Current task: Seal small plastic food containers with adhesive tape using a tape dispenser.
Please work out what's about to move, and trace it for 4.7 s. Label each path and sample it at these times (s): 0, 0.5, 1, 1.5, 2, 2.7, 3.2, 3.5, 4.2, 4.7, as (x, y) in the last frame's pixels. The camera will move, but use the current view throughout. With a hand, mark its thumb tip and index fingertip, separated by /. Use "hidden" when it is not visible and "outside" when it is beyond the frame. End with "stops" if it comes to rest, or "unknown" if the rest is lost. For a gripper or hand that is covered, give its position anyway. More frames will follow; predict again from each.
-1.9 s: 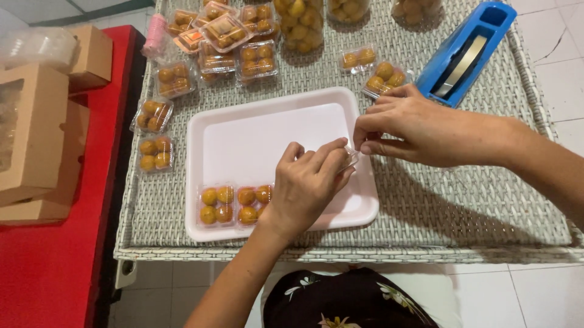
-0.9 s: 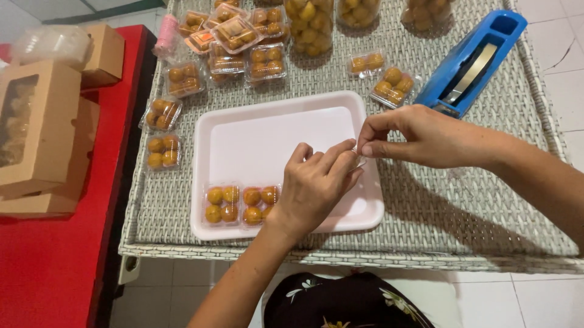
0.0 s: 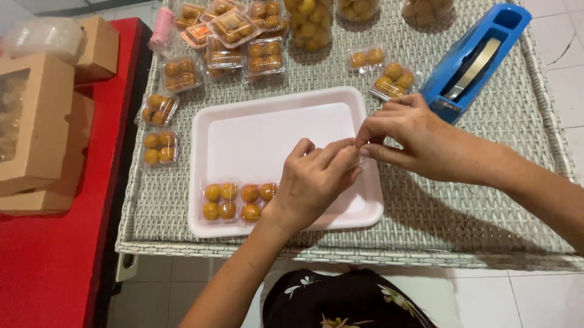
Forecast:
strip of clear adhesive tape: (358, 151) (367, 150) (370, 152) (372, 152) (370, 149) (362, 150) (368, 153) (369, 156) (367, 152) (366, 151)
left hand: (361, 160)/(352, 153) (366, 164)/(364, 153) (369, 162)/(366, 153) (365, 157)/(356, 154) (365, 159)/(359, 153) (362, 160)/(356, 154) (357, 161)/(370, 154) (362, 162)/(364, 160) (363, 162)/(357, 155) (367, 162)/(358, 153)
right hand: (363, 156)/(362, 150) (370, 153)/(381, 152) (376, 154)/(374, 163) (383, 152)/(380, 156) (379, 149)/(372, 148) (367, 153)/(369, 153) (372, 159)/(375, 161) (375, 160)/(372, 160) (377, 156)/(370, 143) (373, 157)/(372, 148)

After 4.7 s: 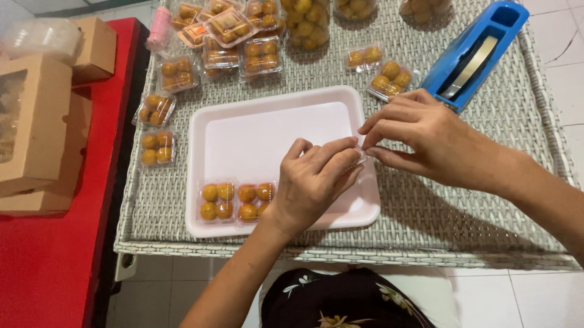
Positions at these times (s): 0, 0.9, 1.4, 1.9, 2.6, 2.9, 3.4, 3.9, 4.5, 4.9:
small clear plastic container of round pastries: (350, 162) (343, 166) (350, 162) (357, 161) (361, 163) (371, 152) (369, 143) (371, 140) (375, 140) (378, 138)
strip of clear adhesive tape: (362, 150) (356, 148) (364, 143) (369, 140) (363, 141) (377, 129) (383, 119) (383, 118) (386, 116) (388, 117)
left hand: (364, 161)/(354, 153) (359, 168)/(347, 157) (365, 167)/(347, 154) (372, 162)/(354, 150) (366, 151)/(361, 143) (360, 139)/(358, 126) (363, 136)/(361, 121) (362, 131)/(361, 118) stops
right hand: (369, 156)/(368, 147) (363, 159)/(350, 143) (375, 145)/(377, 139) (380, 153)/(377, 141) (372, 152)/(372, 141) (392, 138)/(385, 115) (399, 123)/(395, 113) (400, 125)/(399, 117) (406, 119)/(401, 109) (407, 125)/(402, 114)

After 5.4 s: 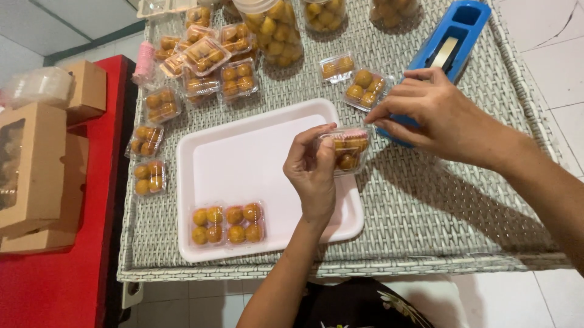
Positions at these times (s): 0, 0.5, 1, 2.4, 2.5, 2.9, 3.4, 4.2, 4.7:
strip of clear adhesive tape: (356, 127) (356, 126) (356, 125) (323, 137) (325, 136) (324, 138) (356, 127) (348, 130) (367, 129)
left hand: (327, 142)/(328, 131) (328, 138)/(328, 128) (324, 138)/(325, 129) (329, 145)/(313, 137) (326, 148)/(315, 139) (320, 147)/(313, 137) (321, 147)/(317, 143) (321, 149)/(316, 143) (317, 149)/(320, 146)
right hand: (381, 132)/(371, 123) (379, 133)/(371, 124) (378, 131)/(373, 122) (324, 137)/(329, 131) (325, 136)/(335, 128) (325, 141)/(329, 128) (372, 123)/(364, 123) (356, 131)/(355, 129) (378, 123)/(378, 137)

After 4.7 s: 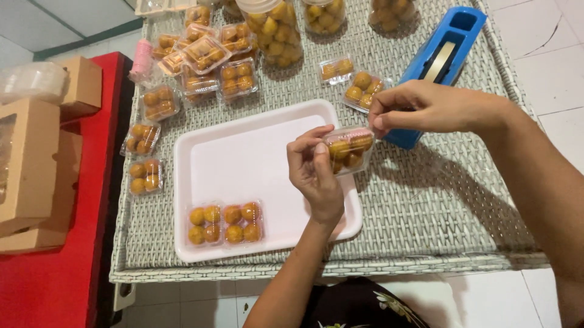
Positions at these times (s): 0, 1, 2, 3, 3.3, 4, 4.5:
small clear plastic container of round pastries: (347, 150) (358, 155) (364, 144) (365, 144) (371, 151) (353, 183) (321, 208)
strip of clear adhesive tape: (367, 129) (372, 136) (375, 124) (387, 118) (400, 111) (382, 152) (348, 183)
left hand: (318, 148)/(321, 144) (374, 160)/(367, 135) (377, 141)/(371, 119) (376, 142)/(376, 121) (381, 145)/(384, 125) (368, 183)/(359, 161) (337, 209)/(323, 193)
right hand: (377, 124)/(377, 138) (379, 131)/(387, 138) (379, 123)/(379, 133) (395, 122)/(392, 90) (400, 111)/(414, 92) (391, 145)/(395, 140) (356, 164)/(364, 165)

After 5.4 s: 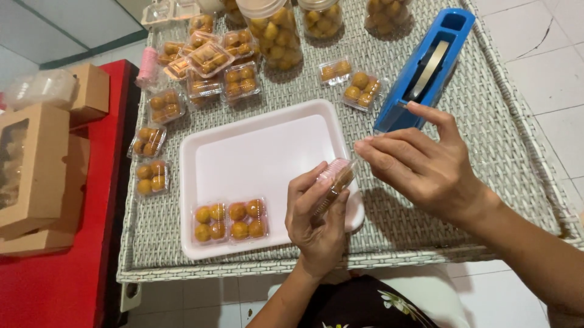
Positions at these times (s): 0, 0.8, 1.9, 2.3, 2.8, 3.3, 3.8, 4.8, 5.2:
small clear plastic container of round pastries: (332, 185) (325, 180) (327, 179) (332, 173) (326, 170) (325, 168) (323, 164) (327, 171) (330, 168)
strip of clear adhesive tape: (353, 160) (332, 157) (337, 161) (342, 157) (342, 151) (341, 149) (340, 144) (339, 154) (342, 152)
left hand: (344, 194)/(328, 184) (338, 185)/(322, 175) (336, 193)/(318, 184) (338, 191)/(319, 182) (328, 186)/(309, 175) (328, 182)/(308, 172) (322, 172)/(304, 152) (300, 160)/(303, 161) (317, 172)/(311, 158)
right hand: (362, 154)/(358, 146) (341, 165)/(334, 157) (349, 167)/(334, 161) (353, 158)/(344, 153) (353, 150)/(345, 148) (349, 150)/(342, 143) (348, 142)/(349, 141) (349, 156)/(344, 152) (348, 156)/(351, 150)

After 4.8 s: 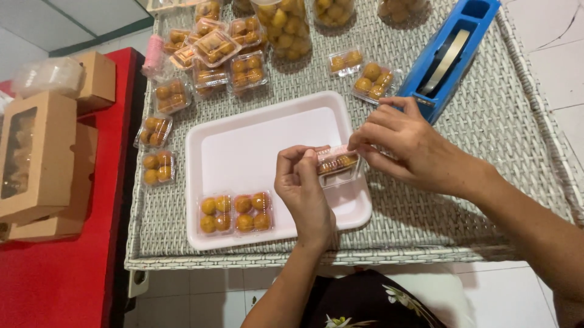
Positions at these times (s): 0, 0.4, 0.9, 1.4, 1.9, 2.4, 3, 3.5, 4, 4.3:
small clear plastic container of round pastries: (336, 166) (339, 163) (336, 165) (342, 163) (338, 164) (342, 161) (346, 157) (349, 153) (350, 149) (353, 149)
strip of clear adhesive tape: (349, 149) (352, 146) (349, 148) hidden hidden hidden (356, 146) (363, 138) stops
left hand: (309, 153)/(312, 155) (326, 167)/(320, 151) (319, 166)/(319, 162) (343, 157)/(351, 139) (335, 168)/(334, 161) (372, 194)/(353, 133) (364, 159)/(347, 140) (365, 155)/(347, 133) (366, 150)/(349, 131) (369, 150)/(354, 132)
right hand: (360, 151)/(355, 146) (359, 150)/(362, 144) (355, 150)/(361, 145) (355, 152)/(359, 146) (357, 152)/(362, 148) (356, 152)/(360, 149) (363, 148)/(361, 139) (374, 118)/(366, 133) (373, 131)/(377, 139) (374, 130)/(376, 136)

